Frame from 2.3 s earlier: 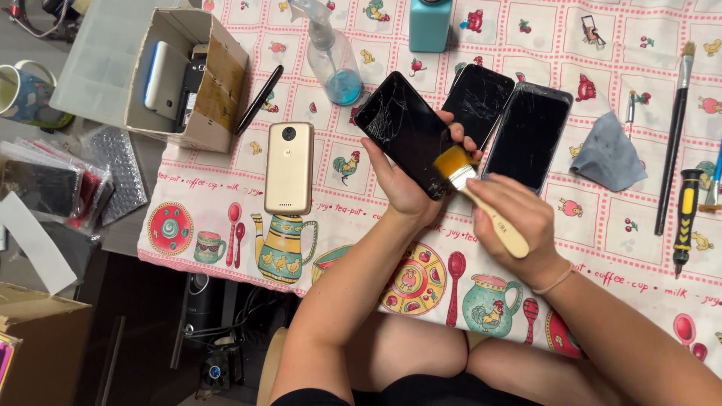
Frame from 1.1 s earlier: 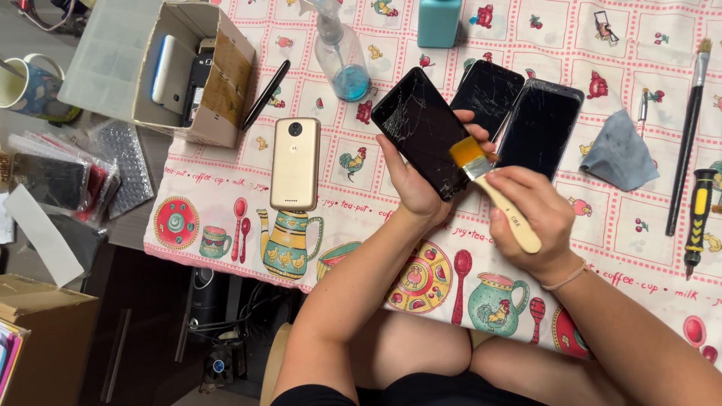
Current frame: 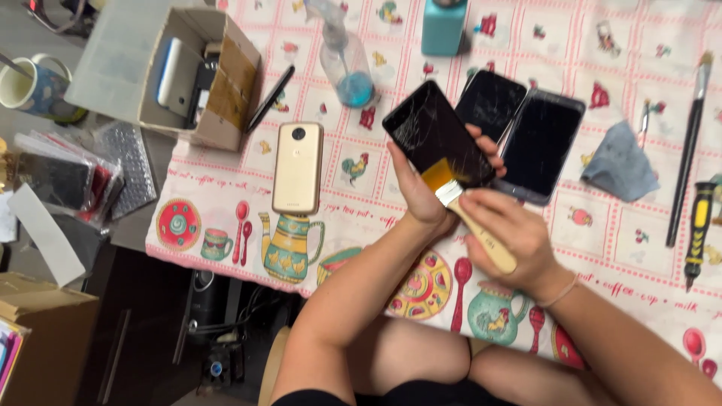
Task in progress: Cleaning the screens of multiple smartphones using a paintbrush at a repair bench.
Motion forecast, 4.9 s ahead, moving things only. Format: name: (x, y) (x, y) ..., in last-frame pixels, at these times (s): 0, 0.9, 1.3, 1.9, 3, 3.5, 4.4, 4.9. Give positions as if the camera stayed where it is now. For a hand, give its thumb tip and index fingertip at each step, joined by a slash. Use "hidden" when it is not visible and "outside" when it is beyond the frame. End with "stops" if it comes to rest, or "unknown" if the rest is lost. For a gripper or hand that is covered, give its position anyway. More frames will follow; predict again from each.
wooden-handled flat paintbrush: (468, 215) (472, 208) (466, 206) (489, 189) (483, 194) (479, 193) (488, 187) (485, 198)
cracked black Wiko smartphone: (439, 140) (438, 146) (437, 144) (445, 150) (448, 158) (451, 159) (456, 164) (463, 168)
left hand: (388, 146)/(477, 130) (391, 153)/(475, 134) (388, 152)/(473, 125) (396, 146)/(476, 122) (393, 152)/(485, 129) (394, 154)/(484, 134) (398, 160)/(492, 139) (412, 161)/(496, 149)
right hand: (466, 234)/(460, 203) (470, 224)/(466, 199) (469, 234)/(464, 205) (495, 215)/(489, 186) (487, 224)/(478, 195) (486, 223)/(478, 194) (491, 217)/(488, 187) (491, 226)/(488, 203)

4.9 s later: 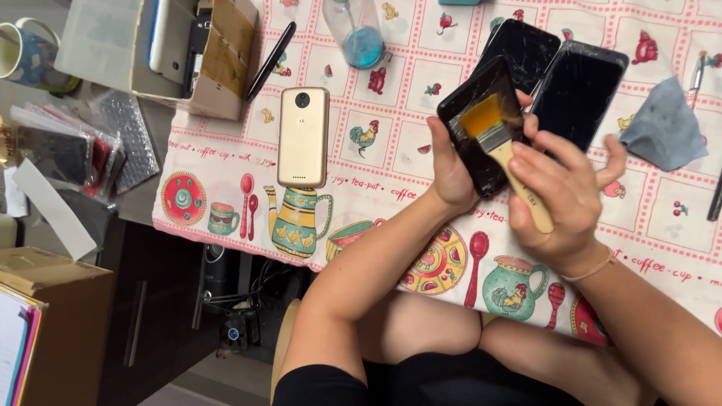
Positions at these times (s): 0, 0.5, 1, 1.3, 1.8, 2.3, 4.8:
wooden-handled flat paintbrush: (508, 162) (522, 157) (540, 146) (505, 175) (511, 171) (520, 164) outside
cracked black Wiko smartphone: (485, 127) (491, 130) (495, 132) (493, 130) (496, 132) (506, 137) (310, 139)
left hand: (427, 121)/(524, 105) (434, 123)/(531, 106) (445, 120)/(514, 103) (442, 130)/(532, 105) (449, 131)/(537, 109) (458, 129)/(543, 115) (531, 114)/(475, 75)
right hand: (514, 193)/(511, 168) (523, 192)/(523, 159) (539, 178)/(542, 150) (515, 206)/(514, 178) (519, 202)/(520, 174) (531, 195)/(532, 166) outside

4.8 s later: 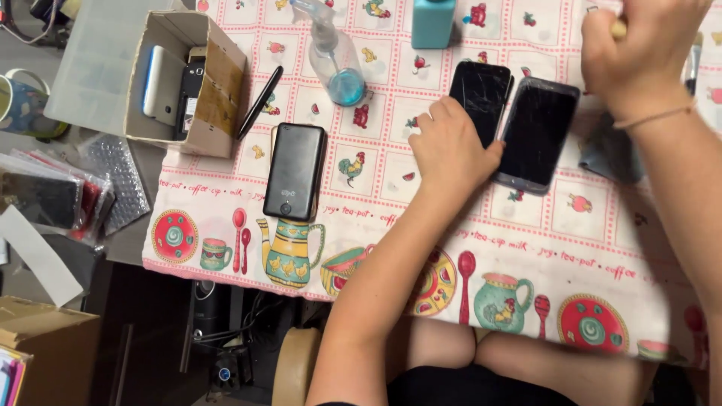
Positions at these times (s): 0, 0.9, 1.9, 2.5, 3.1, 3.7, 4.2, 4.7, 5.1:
wooden-handled flat paintbrush: (619, 28) (545, 160) (502, 200) (492, 217) (499, 209) (514, 192) (499, 201) (501, 193) (508, 188)
cracked smartphone with silver rim: (477, 107) (467, 98) (433, 124) (427, 128) (426, 124) (429, 128) (435, 129) stops
left hand: (502, 144)/(448, 111) (480, 133)/(457, 93) (389, 126)/(475, 103) (383, 130)/(470, 111) (384, 128)/(472, 113) (385, 133)/(475, 110) (388, 133)/(479, 112) (390, 137)/(484, 118) (389, 135)/(487, 119)
right hand: (613, 18)/(644, 33) (500, 196)/(517, 170) (501, 219)/(493, 188) (498, 232)/(485, 213) (505, 221)/(495, 205) (518, 205)/(508, 191) (504, 218)/(493, 202) (502, 213)/(495, 194) (511, 204)/(502, 185)

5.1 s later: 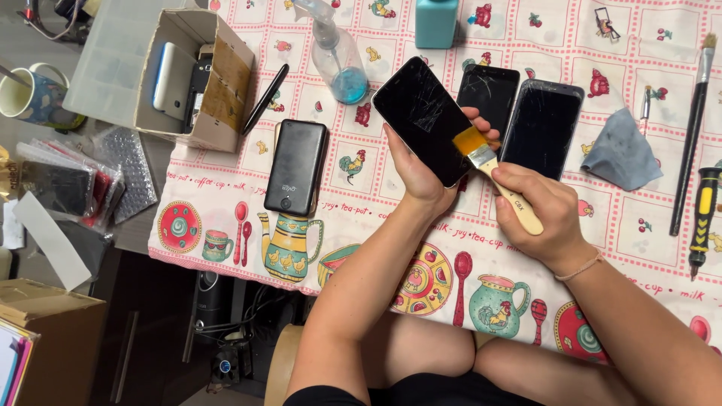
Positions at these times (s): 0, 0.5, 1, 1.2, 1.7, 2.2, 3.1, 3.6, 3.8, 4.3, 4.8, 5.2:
wooden-handled flat paintbrush: (498, 180) (478, 197) (484, 190) (486, 186) (490, 183) (476, 199) (497, 178) (480, 196) (477, 195) (485, 190) (503, 175) (491, 185)
cracked smartphone with silver rim: (429, 122) (431, 123) (433, 125) (434, 126) (435, 125) (439, 125) (442, 126) (445, 127) (444, 125) (447, 127) stops
left hand: (383, 127)/(479, 112) (383, 129)/(478, 113) (387, 130)/(478, 114) (389, 129)/(479, 114) (390, 129)/(484, 115) (393, 130)/(484, 118) (398, 128)/(485, 122) (401, 129)/(491, 123) (397, 130)/(489, 122) (400, 130)/(492, 119) (410, 125)/(492, 123) (406, 130)/(493, 117)
right hand: (500, 196)/(492, 177) (478, 218)/(469, 196) (485, 210)/(477, 187) (487, 206)/(481, 185) (493, 202)/(486, 182) (479, 217)/(469, 198) (500, 195)/(497, 172) (482, 216)/(475, 192) (476, 217)/(470, 193) (484, 211)/(477, 189) (503, 193)/(503, 170) (493, 206)/(487, 180)

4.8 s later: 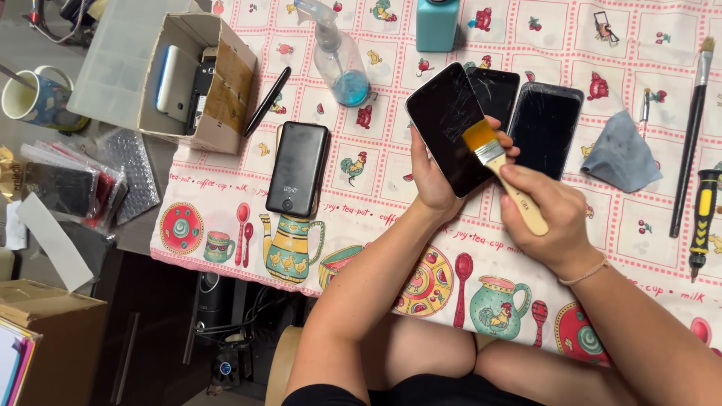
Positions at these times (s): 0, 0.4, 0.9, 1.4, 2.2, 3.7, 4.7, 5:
wooden-handled flat paintbrush: (505, 177) (494, 187) (484, 194) (504, 175) (490, 190) (496, 181) (480, 200) (484, 196)
cracked smartphone with silver rim: (457, 129) (454, 130) (455, 131) (453, 135) (461, 139) (458, 144) (465, 147) (464, 148)
left hand: (413, 127)/(495, 126) (409, 132)/(495, 119) (409, 135)/(490, 112) (414, 134)/(484, 114) (413, 128)/(493, 118) stops
right hand: (506, 195)/(505, 172) (496, 208)/(490, 182) (487, 214)/(479, 192) (508, 194)/(506, 170) (493, 209)/(491, 186) (496, 200)/(491, 177) (480, 222)/(475, 198) (484, 217)/(480, 194)

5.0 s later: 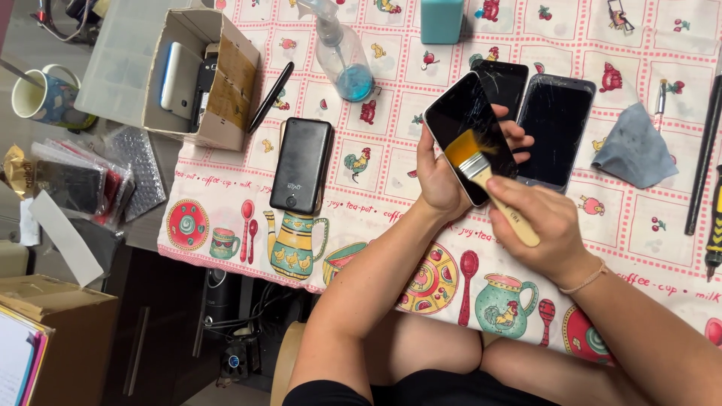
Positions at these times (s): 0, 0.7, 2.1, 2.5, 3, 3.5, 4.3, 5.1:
wooden-handled flat paintbrush: (491, 187) (509, 171) (487, 195) (501, 180) (499, 177) (491, 188) (501, 178) (497, 180)
cracked smartphone with silver rim: (470, 139) (470, 139) (476, 145) (476, 146) (475, 147) (479, 147) stops
left hand: (419, 126)/(503, 108) (425, 129)/(504, 114) (427, 132)/(505, 105) (427, 132)/(508, 113) (424, 131)/(506, 117) (431, 129)/(512, 117) (426, 134)/(516, 118) (438, 134)/(518, 119)
right hand: (491, 209)/(486, 185) (511, 195)/(514, 167) (489, 214)/(484, 192) (503, 201)/(501, 175) (502, 200)/(504, 173) (492, 209)/(493, 185) (500, 201)/(502, 176) (499, 207)/(504, 182)

